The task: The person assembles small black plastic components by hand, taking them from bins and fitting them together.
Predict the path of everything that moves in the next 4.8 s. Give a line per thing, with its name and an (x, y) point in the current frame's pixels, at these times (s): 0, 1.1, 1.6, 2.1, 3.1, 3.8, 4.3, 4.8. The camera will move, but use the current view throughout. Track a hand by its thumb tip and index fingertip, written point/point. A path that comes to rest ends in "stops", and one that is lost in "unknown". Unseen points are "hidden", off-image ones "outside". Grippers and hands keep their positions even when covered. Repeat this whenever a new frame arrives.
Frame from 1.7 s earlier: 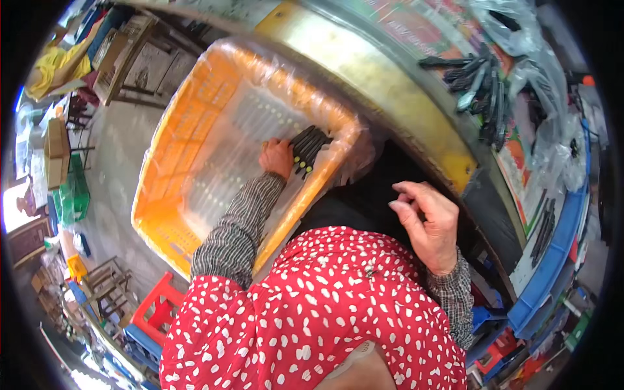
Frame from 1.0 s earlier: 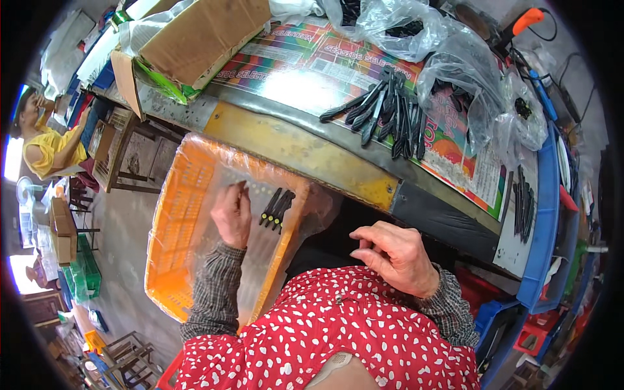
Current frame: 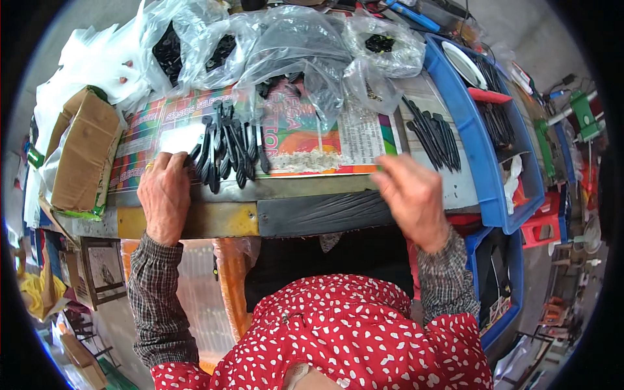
black plastic compass leg: (194, 153) (200, 134) (205, 83) (203, 77) (198, 66) (268, 189) (273, 202) (269, 207)
black pointed plastic compass leg: hidden (417, 141) (363, 141) (363, 147) (377, 143) (322, 216) (316, 225) (313, 228)
left hand: (180, 171)/(183, 156) (196, 144)/(195, 141) (213, 81)/(208, 76) (209, 62)/(207, 66) (207, 73)/(203, 72) (296, 205)/(295, 197) (300, 215)/(298, 206) (295, 221)/(294, 213)
right hand: (378, 177)/(382, 161) (423, 148)/(428, 139) (365, 148)/(367, 132) (364, 154)/(367, 138) (377, 148)/(380, 133) (326, 230)/(328, 211) (317, 239)/(319, 222) (315, 243)/(317, 226)

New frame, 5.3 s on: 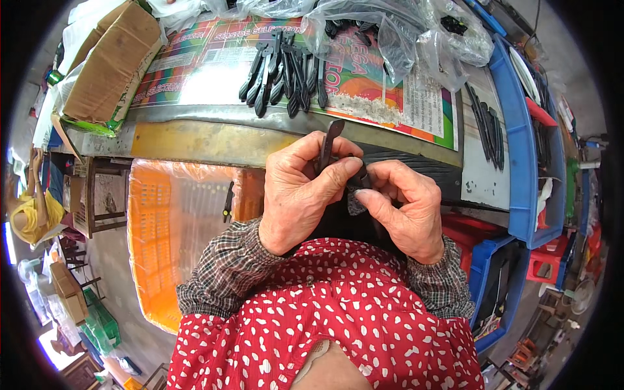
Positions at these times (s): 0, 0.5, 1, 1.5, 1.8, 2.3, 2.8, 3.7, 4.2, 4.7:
black plastic compass leg: (328, 145) (327, 145) (325, 148) (322, 144) (311, 148) (334, 185) (342, 188) (346, 185) (347, 185) (350, 193)
left hand: (356, 162)/(355, 157) (353, 164)/(354, 160) (351, 167)/(353, 163) (343, 159)/(346, 147) (316, 162)/(324, 155) (333, 200)/(339, 185) (343, 197)/(345, 192) (347, 196)/(350, 189) (347, 195)/(350, 189) (350, 205)/(349, 199)
right hand: (361, 196)/(366, 180) (357, 199)/(363, 185) (357, 204)/(361, 190) (358, 202)/(358, 189) (359, 200)/(360, 178) (359, 204)/(360, 168) (356, 203)/(358, 167) (353, 203)/(357, 165) (354, 204)/(356, 162) (359, 191)/(359, 174)

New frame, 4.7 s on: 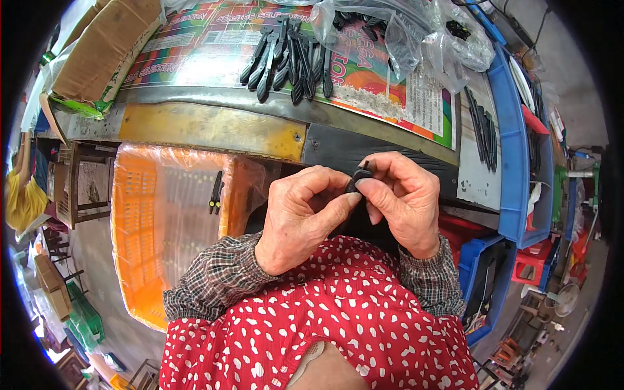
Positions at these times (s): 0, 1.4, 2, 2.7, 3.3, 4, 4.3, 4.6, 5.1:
black plastic compass leg: (353, 185) (352, 194) (351, 193) (350, 185) (348, 187) (324, 143) stops
black pointed plastic compass leg: (363, 176) (363, 184) (363, 182) (360, 179) (357, 180) (332, 140) stops
small black plastic hinge insert: (366, 166) (372, 178) (374, 177) (370, 170) (357, 152) (340, 130) (339, 133) stops
left hand: (352, 197)/(351, 192) (355, 204)/(356, 197) (356, 202)/(358, 195) (346, 196)/(351, 191) (349, 196)/(352, 194) (320, 155)/(326, 146) stops
right hand: (363, 183)/(363, 167) (365, 187)/(368, 182) (362, 188)/(366, 179) (362, 182)/(368, 164) (356, 179)/(365, 178) (411, 35)/(414, 33) (473, 35)/(477, 37) (465, 24)/(470, 28) outside

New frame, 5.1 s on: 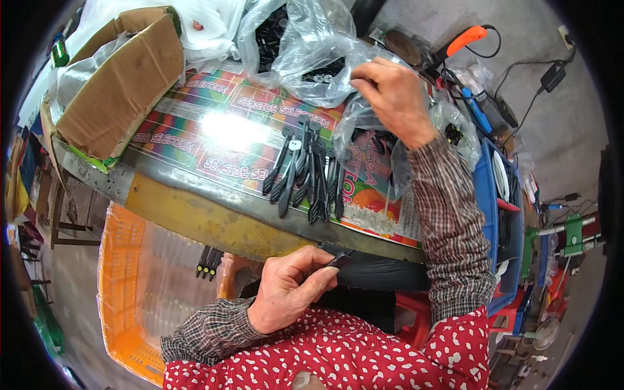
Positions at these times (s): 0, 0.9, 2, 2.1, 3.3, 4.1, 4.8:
black plastic compass leg: (333, 263) (337, 263) (336, 259) (336, 260) (336, 255) (334, 257) (339, 274)
black pointed plastic compass leg: (340, 260) (343, 260) hidden hidden (343, 253) (341, 255) (346, 272)
black round compass head with stem: hidden hidden hidden hidden hidden (290, 51) (372, 242)
left hand: (331, 272)/(334, 266) (334, 271)/(335, 270) (335, 270)/(336, 267) (334, 270)/(334, 267) (332, 267)/(336, 262) (332, 269)/(336, 265) (335, 282)/(339, 280)
right hand: (357, 81)/(359, 78) (273, 52)/(283, 48) (271, 39)/(274, 36) (271, 41)/(275, 38) (270, 56)/(279, 45) (289, 36)/(293, 49) (378, 231)/(377, 232)

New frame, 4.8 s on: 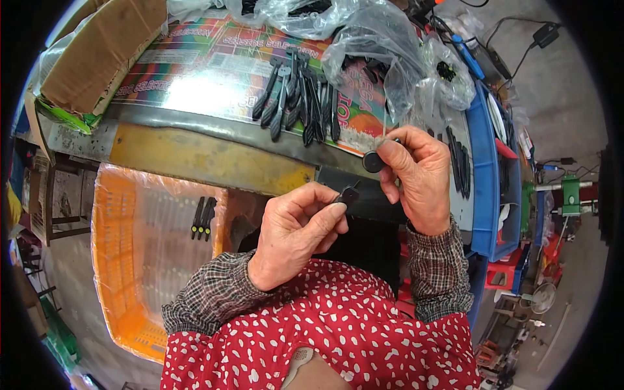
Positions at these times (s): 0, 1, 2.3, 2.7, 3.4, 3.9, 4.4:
black plastic compass leg: (342, 200) (377, 232) (375, 241) (368, 249) (365, 248) (375, 241) (375, 219)
black pointed plastic compass leg: (349, 197) (382, 232) (379, 242) hidden hidden hidden hidden
black round compass head with stem: (375, 160) (395, 223) (388, 235) (380, 243) (375, 244) (386, 237) (384, 214)
left hand: (339, 208)/(342, 207) (374, 242)/(374, 236) (372, 250)/(372, 245) (369, 252)/(367, 259) (366, 251)/(365, 256) (376, 248)/(376, 245) (375, 225)/(376, 222)
right hand: (381, 145)/(379, 150) (401, 216)/(398, 212) (392, 231)/(389, 224) (383, 231)/(376, 233) (381, 232)/(374, 234) (404, 226)/(402, 211) (445, 131)/(444, 127)

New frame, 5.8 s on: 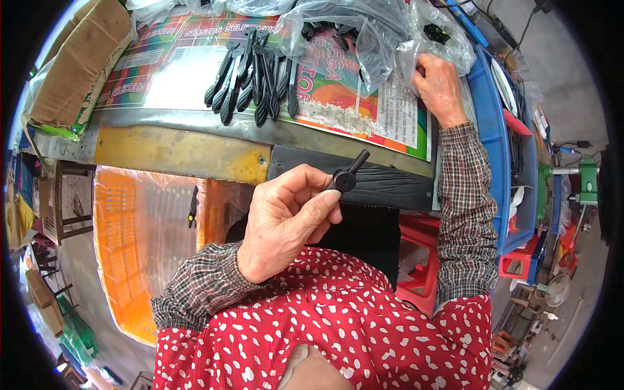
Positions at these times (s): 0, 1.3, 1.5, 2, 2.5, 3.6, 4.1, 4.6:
black plastic compass leg: (334, 187) (329, 186) (328, 182) (329, 183) (329, 188) (321, 185) (324, 187) (324, 193)
black round compass head with stem: (346, 179) (339, 177) (338, 175) (339, 176) (340, 179) (334, 171) (336, 173) (337, 181)
right hand: (414, 70)/(417, 67) (424, 73)/(423, 65) (433, 72)/(430, 64) (386, 164)/(391, 155) (345, 198)/(355, 186) (336, 180)/(346, 154) (335, 180)/(337, 172) (339, 181)/(335, 167)

